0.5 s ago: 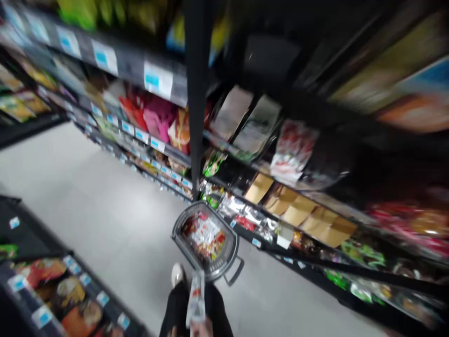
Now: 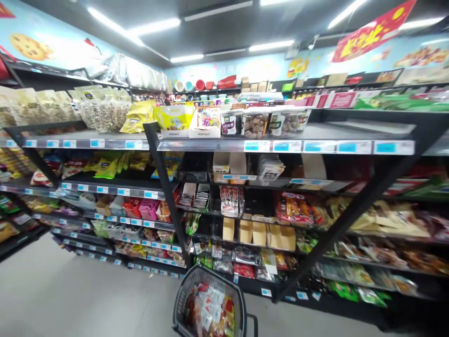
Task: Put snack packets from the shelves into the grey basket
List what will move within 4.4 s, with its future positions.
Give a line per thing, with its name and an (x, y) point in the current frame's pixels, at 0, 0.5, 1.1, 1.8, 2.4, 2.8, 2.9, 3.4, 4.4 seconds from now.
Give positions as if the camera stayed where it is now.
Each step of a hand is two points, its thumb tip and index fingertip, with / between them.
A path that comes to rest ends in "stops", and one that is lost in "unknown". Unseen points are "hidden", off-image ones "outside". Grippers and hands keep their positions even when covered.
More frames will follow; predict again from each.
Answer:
long white snack packet with orange print: hidden outside outside outside outside outside outside outside (210, 260)

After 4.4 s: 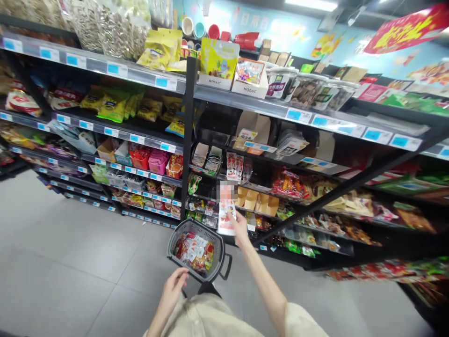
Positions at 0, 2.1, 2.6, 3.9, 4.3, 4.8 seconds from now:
red and yellow snack packet: hidden hidden hidden (204, 260) (209, 260) (213, 240)
red and yellow snack packet: hidden hidden hidden hidden (206, 260) (209, 242)
left hand: (187, 273)/(188, 273) (190, 319)/(187, 327) (198, 319)/(198, 312) (197, 331)/(198, 327) (196, 328)/(197, 324) unknown
right hand: (227, 212)/(227, 211) (201, 272)/(202, 272) (199, 270)/(199, 268) (204, 262)/(204, 262) (210, 260)/(212, 263) (216, 243)/(220, 246)

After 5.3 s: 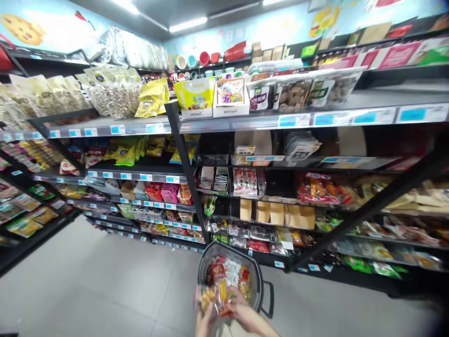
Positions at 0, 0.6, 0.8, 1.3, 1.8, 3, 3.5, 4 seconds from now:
red and yellow snack packet: (234, 273) (221, 277) (227, 278) (238, 278) (265, 274) (325, 298) (323, 282) (320, 267)
red and yellow snack packet: (206, 298) (198, 289) (196, 300) (184, 318) (227, 306) (325, 306) (290, 276) (266, 274)
left hand: (215, 299)/(214, 286) (198, 282)/(189, 270) (195, 290)/(184, 277) (185, 303)/(189, 287) (227, 279)/(230, 275) (323, 306)/(315, 296) (295, 286)/(286, 280) (270, 279)/(259, 276)

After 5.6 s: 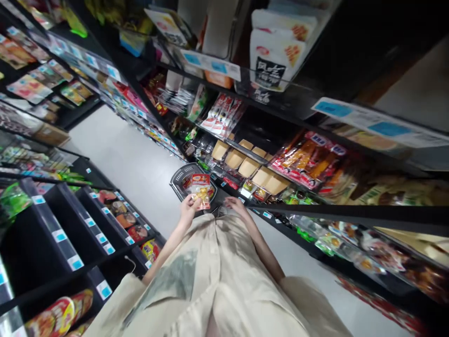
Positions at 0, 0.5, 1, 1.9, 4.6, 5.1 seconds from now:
red and yellow snack packet: (201, 192) (214, 194) (202, 199) (215, 199) hidden hidden
left hand: (202, 198)/(200, 195) (214, 202)/(212, 200) (201, 199)/(203, 204) (208, 199)/(203, 203) (180, 225)/(184, 226) (185, 231)/(186, 224)
right hand: (224, 197)/(225, 200) (217, 202)/(219, 200) (219, 202)/(215, 202) (220, 200)/(216, 199) (221, 212)/(222, 212) (198, 203)/(200, 201)

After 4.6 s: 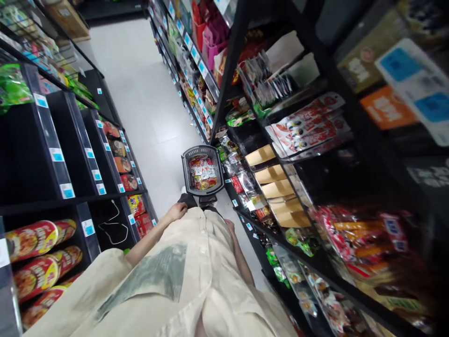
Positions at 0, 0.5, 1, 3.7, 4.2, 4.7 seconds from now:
red and yellow snack packet: hidden hidden hidden (214, 223) (209, 216) (203, 207)
left hand: (186, 209)/(188, 210) (182, 211)/(184, 203) (181, 206)/(182, 197) (214, 222)/(213, 219) (208, 215)/(204, 215) (205, 211)/(211, 204)
right hand: (226, 214)/(226, 214) (204, 191)/(206, 189) (202, 181)/(203, 180) (219, 227)/(212, 221) (204, 221)/(207, 218) (204, 217)/(204, 210)

